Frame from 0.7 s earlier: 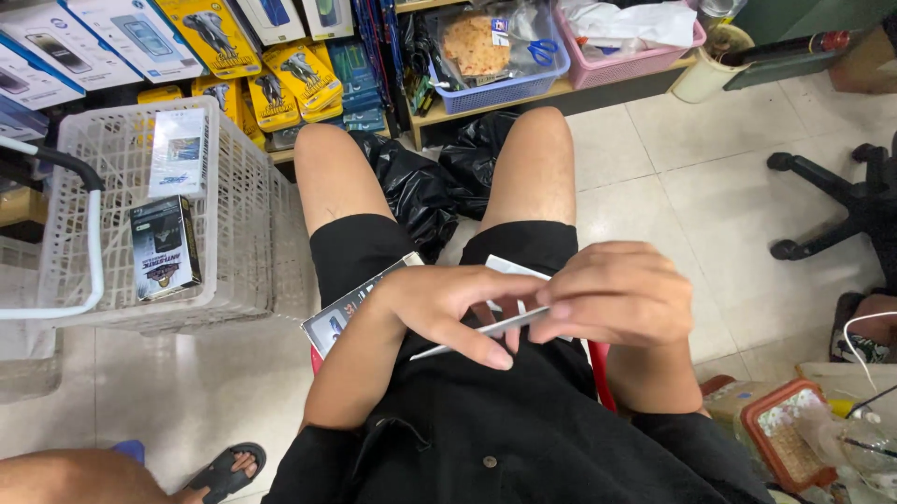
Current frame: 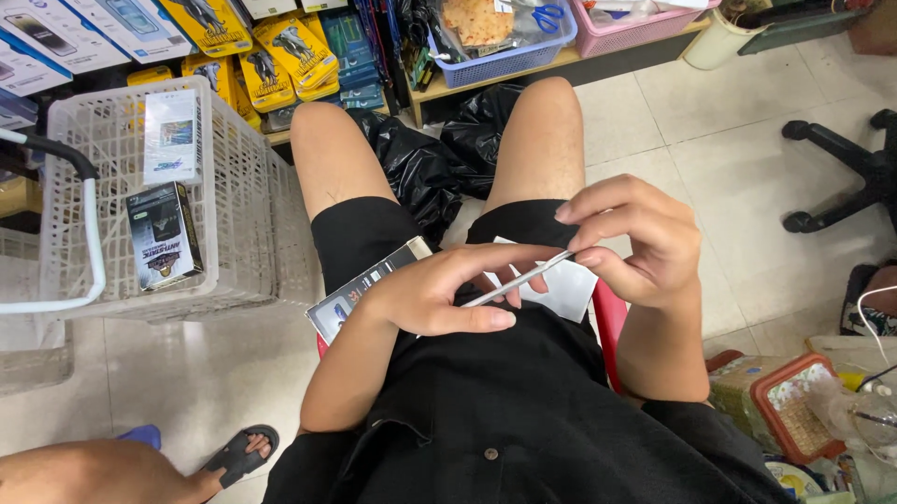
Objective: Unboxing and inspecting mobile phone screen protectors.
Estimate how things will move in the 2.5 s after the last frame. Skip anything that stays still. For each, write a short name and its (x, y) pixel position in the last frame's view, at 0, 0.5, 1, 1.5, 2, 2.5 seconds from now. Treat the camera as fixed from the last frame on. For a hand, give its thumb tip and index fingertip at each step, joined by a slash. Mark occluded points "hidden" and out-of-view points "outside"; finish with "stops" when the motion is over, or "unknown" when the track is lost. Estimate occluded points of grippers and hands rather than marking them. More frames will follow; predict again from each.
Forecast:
white protective sleeve: (502, 290) (497, 279) (493, 261) (531, 246) (507, 237) (436, 201)
screen protector with black and red printed backing: hidden hidden (655, 225) (574, 296) (533, 268) (477, 212)
left hand: (506, 319)/(553, 252) (508, 304)/(544, 251) (499, 285)/(529, 231) (504, 274)/(564, 234) (500, 272)/(565, 232) (459, 239)/(494, 185)
right hand: (566, 248)/(581, 234) (550, 250)/(558, 238) (758, 194)/(755, 187) (644, 215)/(629, 210) (591, 210)/(585, 195) (510, 289)/(522, 189)

